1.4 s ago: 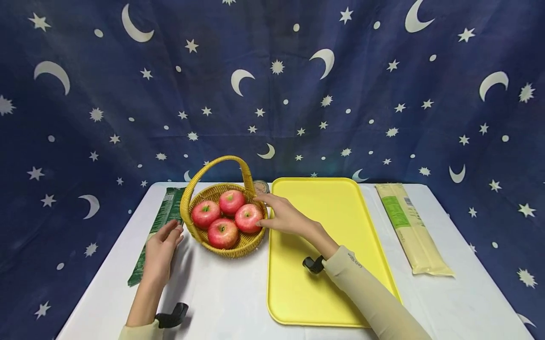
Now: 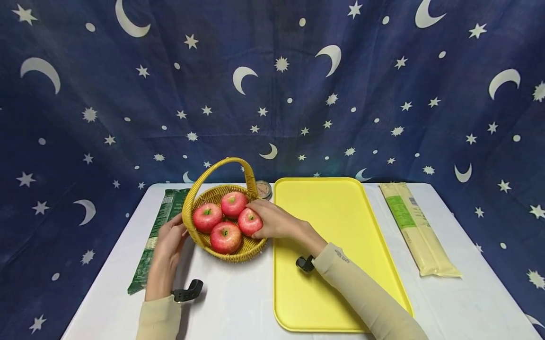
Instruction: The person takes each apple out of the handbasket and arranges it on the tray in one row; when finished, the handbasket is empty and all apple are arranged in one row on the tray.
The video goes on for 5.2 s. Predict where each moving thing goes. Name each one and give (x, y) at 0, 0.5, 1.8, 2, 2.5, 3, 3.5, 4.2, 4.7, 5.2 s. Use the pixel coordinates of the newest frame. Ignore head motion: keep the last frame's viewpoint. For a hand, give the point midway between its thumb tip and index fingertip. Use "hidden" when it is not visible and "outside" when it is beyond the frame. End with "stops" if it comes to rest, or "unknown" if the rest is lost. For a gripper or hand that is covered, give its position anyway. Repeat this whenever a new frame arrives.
red apple: (251, 222) (251, 219) (285, 202) (290, 198) (294, 197) (294, 201) stops
right hand: (249, 223) (250, 219) (283, 203) (288, 198) (294, 197) (295, 200) (295, 196) (268, 201) (249, 211) (236, 221)

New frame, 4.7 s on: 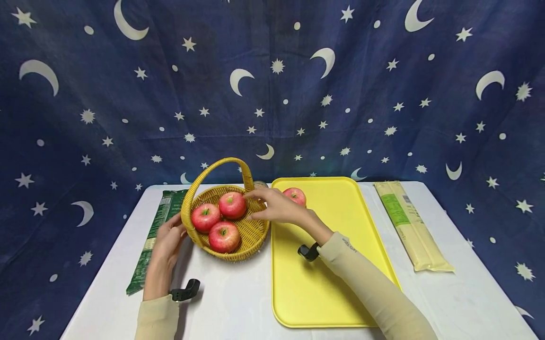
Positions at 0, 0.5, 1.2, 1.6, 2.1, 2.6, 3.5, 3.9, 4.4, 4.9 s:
red apple: (224, 237) (224, 237) (224, 237) (223, 237) (224, 237) (225, 235) (240, 223) (256, 219) (277, 216) (304, 209)
right hand: (247, 210) (234, 220) (226, 232) (223, 236) (222, 239) (224, 236) (238, 224) (256, 219) (276, 217) (305, 209)

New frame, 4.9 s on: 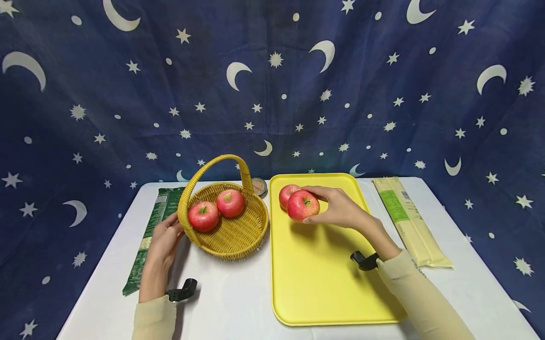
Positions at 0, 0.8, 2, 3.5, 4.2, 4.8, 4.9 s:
red apple: (303, 206) (320, 199) stops
right hand: (305, 206) (323, 197) (316, 191) (254, 195) (233, 202) (226, 204) (226, 206)

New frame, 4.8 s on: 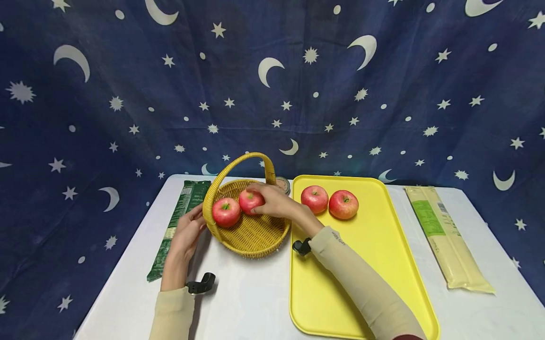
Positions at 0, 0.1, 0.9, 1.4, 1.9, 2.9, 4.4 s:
red apple: (252, 202) (252, 203) (253, 213) (254, 213) (261, 214) (302, 219) (320, 224)
right hand: (249, 201) (248, 203) (248, 215) (251, 214) (257, 213) (297, 218) (317, 227)

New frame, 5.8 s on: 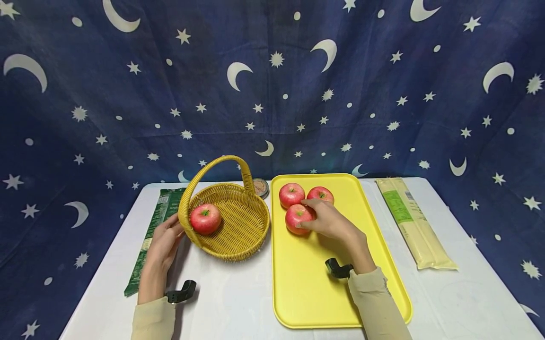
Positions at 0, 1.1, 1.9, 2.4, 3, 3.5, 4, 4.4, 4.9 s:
red apple: (205, 218) (205, 218) (205, 218) (205, 218) (205, 219) (211, 230) (216, 234) stops
right hand: (301, 215) (261, 204) (224, 203) (211, 210) (204, 217) (207, 229) (214, 234) (217, 239) (219, 237)

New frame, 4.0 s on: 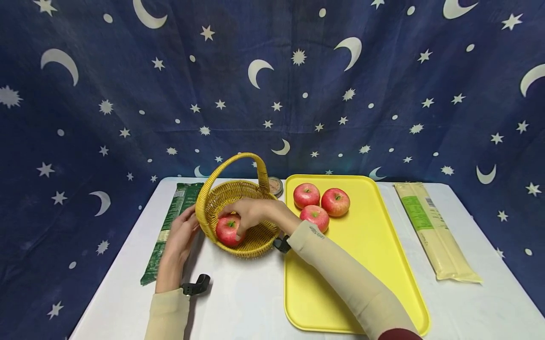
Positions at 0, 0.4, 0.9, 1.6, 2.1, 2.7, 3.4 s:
red apple: (230, 230) (232, 233) (233, 231) (249, 220) (268, 222) (306, 224) (346, 227)
right hand: (228, 230) (231, 235) (233, 234) (246, 221) (265, 222) (303, 225) (345, 225)

